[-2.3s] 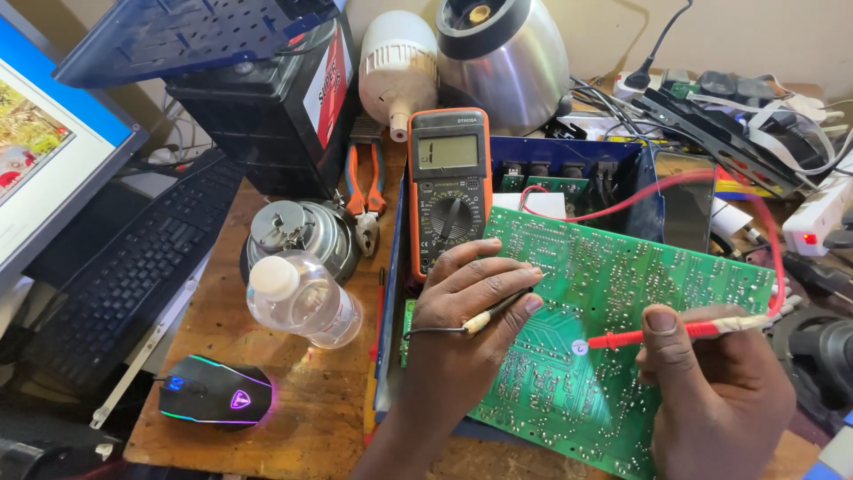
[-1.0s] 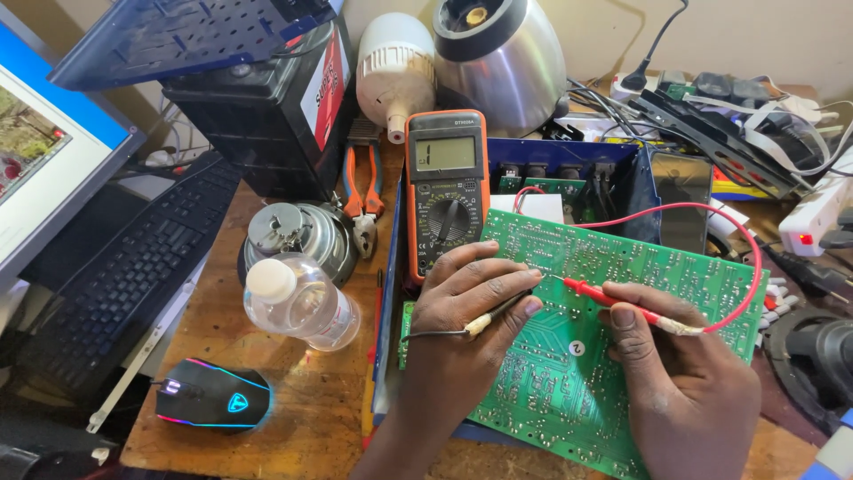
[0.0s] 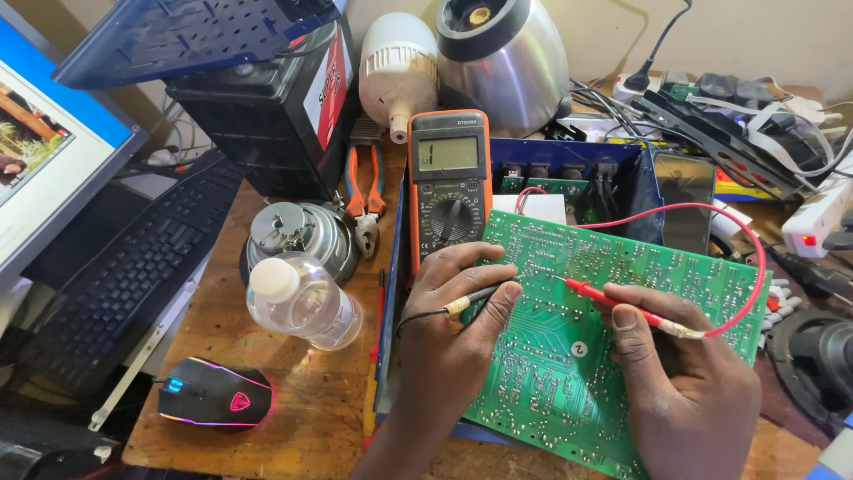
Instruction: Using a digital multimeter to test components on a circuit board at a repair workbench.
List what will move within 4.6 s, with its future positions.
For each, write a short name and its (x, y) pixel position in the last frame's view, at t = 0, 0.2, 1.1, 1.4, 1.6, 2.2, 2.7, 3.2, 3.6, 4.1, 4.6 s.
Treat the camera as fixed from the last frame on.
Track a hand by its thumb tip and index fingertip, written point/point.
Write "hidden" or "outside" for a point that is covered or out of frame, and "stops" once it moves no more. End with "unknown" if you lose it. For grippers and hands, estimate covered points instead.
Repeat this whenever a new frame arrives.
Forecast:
red multimeter probe: (625, 308) (625, 308) (626, 309) (625, 310) (626, 310) (681, 314) (664, 315) stops
black multimeter probe: (481, 293) (483, 296) (483, 296) (483, 295) (484, 294) (502, 308) (523, 332) (525, 334) (526, 331) (538, 340) (541, 337)
left hand: (513, 286)/(518, 276) (516, 286)/(519, 277) (519, 288)/(520, 282) (519, 286)/(520, 280) (520, 287)/(520, 281) (539, 299)/(539, 277) (560, 314)/(571, 292) (563, 319)/(574, 299) (561, 315)/(573, 295) (572, 322)/(586, 299) (575, 325)/(590, 304)
right hand: (623, 308)/(614, 295) (621, 308)/(611, 295) (621, 309)/(613, 295) (621, 307)/(613, 294) (623, 308)/(614, 295) (673, 318)/(670, 306) (662, 319)/(658, 306) (667, 320)/(663, 309) (668, 320)/(662, 309) (672, 315)/(671, 303) (669, 319)/(664, 305)

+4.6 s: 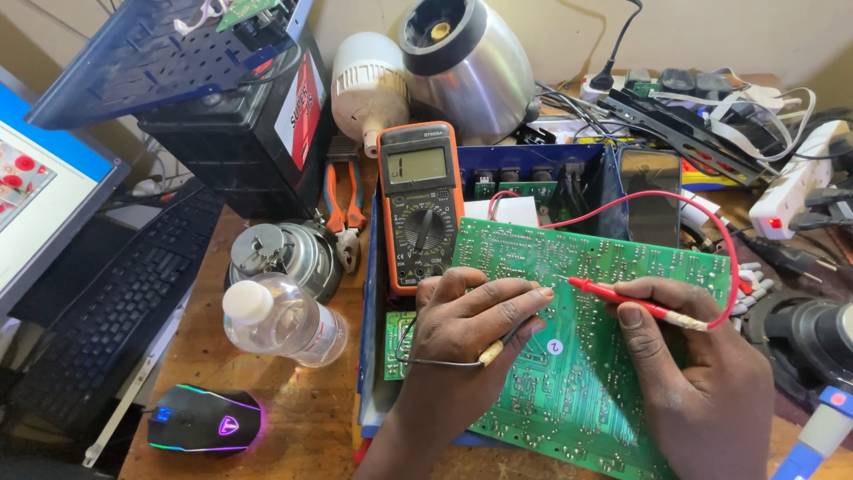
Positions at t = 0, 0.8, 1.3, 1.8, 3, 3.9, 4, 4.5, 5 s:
red multimeter probe: (629, 301) (629, 301) (628, 301) (637, 299) (650, 397) stops
black multimeter probe: (508, 335) (507, 334) (506, 332) (479, 315) (468, 312) stops
left hand: (540, 321)/(551, 298) (540, 319)/(550, 297) (543, 319)/(547, 297) (516, 299)/(517, 277) (500, 296)/(504, 276) stops
right hand: (629, 307)/(624, 294) (629, 308)/(625, 295) (627, 307)/(626, 293) (637, 304)/(631, 293) (612, 225)/(671, 197) (615, 221)/(672, 203) (617, 221)/(672, 204) (749, 214)/(732, 210) (687, 225)/(698, 216)

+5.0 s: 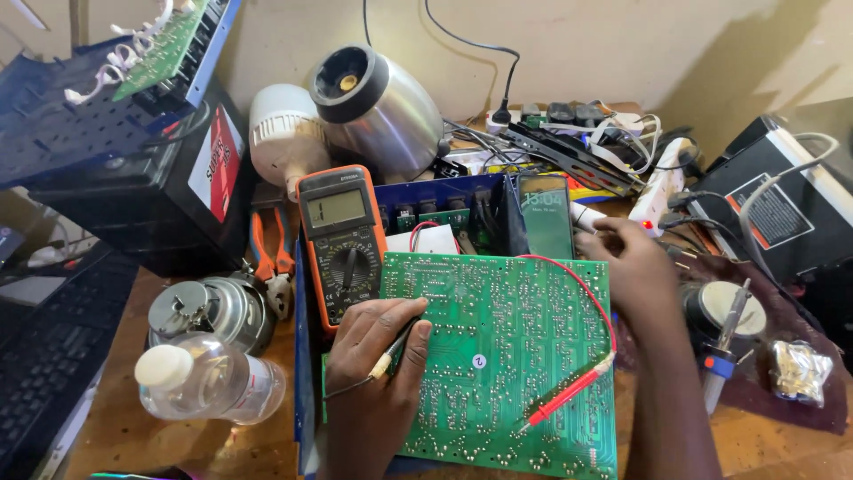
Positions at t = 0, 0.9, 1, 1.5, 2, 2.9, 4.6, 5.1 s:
right hand: (583, 238)/(592, 229) (547, 242)/(569, 229) (547, 242)/(569, 230) (547, 242)/(574, 227) stops

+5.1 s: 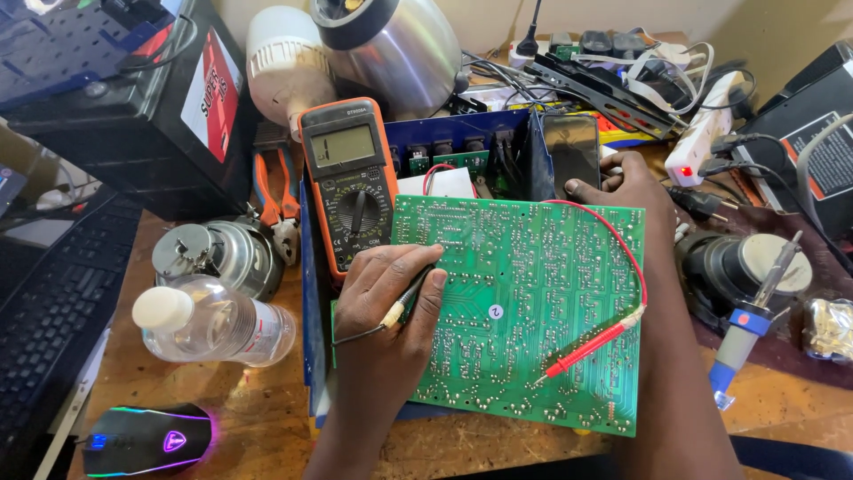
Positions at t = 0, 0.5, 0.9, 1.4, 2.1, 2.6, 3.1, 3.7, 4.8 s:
right hand: (572, 186)/(604, 174) (573, 185)/(605, 173) (572, 186)/(605, 173) (572, 187)/(605, 173) (571, 187)/(605, 174) (607, 171)/(607, 164) (661, 223)/(655, 209) (515, 319)/(512, 281) (607, 306)/(593, 284)

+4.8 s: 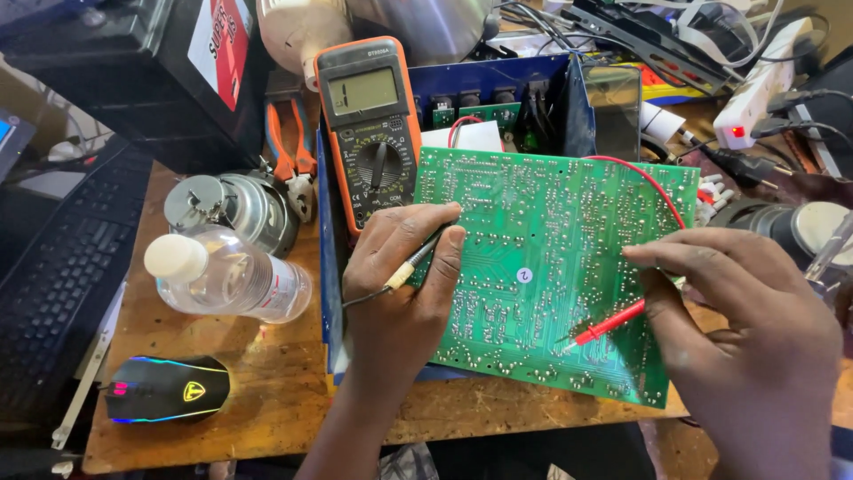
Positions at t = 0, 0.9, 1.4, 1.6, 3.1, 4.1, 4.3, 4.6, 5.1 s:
red multimeter probe: (618, 317) (617, 170) (684, 245) (643, 266) (593, 228) (593, 231) (588, 232) stops
black multimeter probe: (418, 255) (441, 270) (452, 257) (474, 264) (477, 264) (469, 262) stops
left hand: (455, 230)/(459, 212) (472, 243)/(483, 220) (477, 246)/(478, 219) (500, 253)/(504, 233) (501, 257)/(503, 236) (494, 250)/(499, 232) stops
right hand: (645, 277)/(632, 252) (635, 210)/(604, 196) (705, 194)/(701, 218) (662, 198)/(615, 237) (596, 230)/(587, 218) (598, 238)/(583, 222) (589, 239)/(578, 225) (588, 240)/(574, 226) (586, 241)/(572, 231)

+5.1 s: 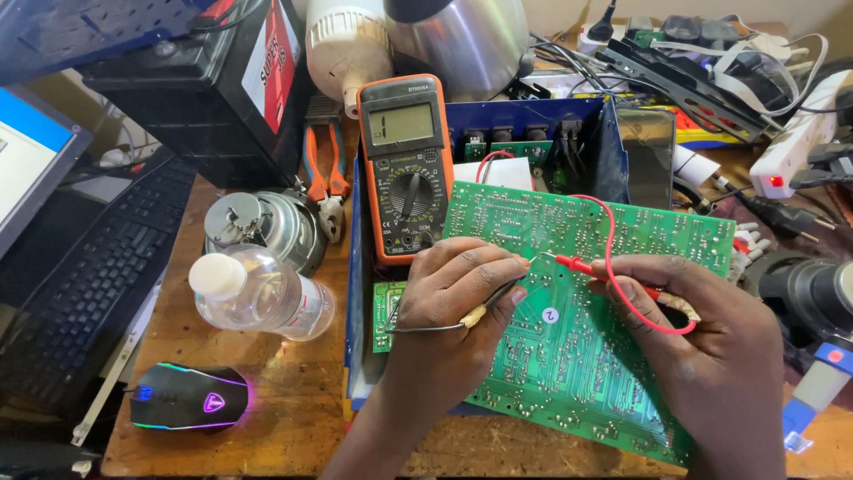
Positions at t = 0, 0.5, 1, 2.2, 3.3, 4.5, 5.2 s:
large green circuit board: (578, 315) (578, 315) (578, 315) (578, 315) (575, 320) (723, 182) (572, 287)
red multimeter probe: (617, 280) (617, 279) (615, 278) (606, 335) (806, 299) hidden hidden
black multimeter probe: (494, 296) (494, 299) (494, 298) (466, 380) (404, 323) (436, 398) (447, 407)
left hand: (520, 287)/(524, 274) (521, 290)/(527, 275) (520, 288)/(527, 274) (494, 365)/(499, 350) (416, 316)/(434, 317) (482, 376)/(434, 286) (466, 366)/(458, 283)
right hand: (616, 284)/(601, 273) (616, 285)/(604, 273) (614, 282)/(599, 271) (594, 332)/(598, 325) (791, 296)/(782, 310) outside (769, 336)/(737, 311)

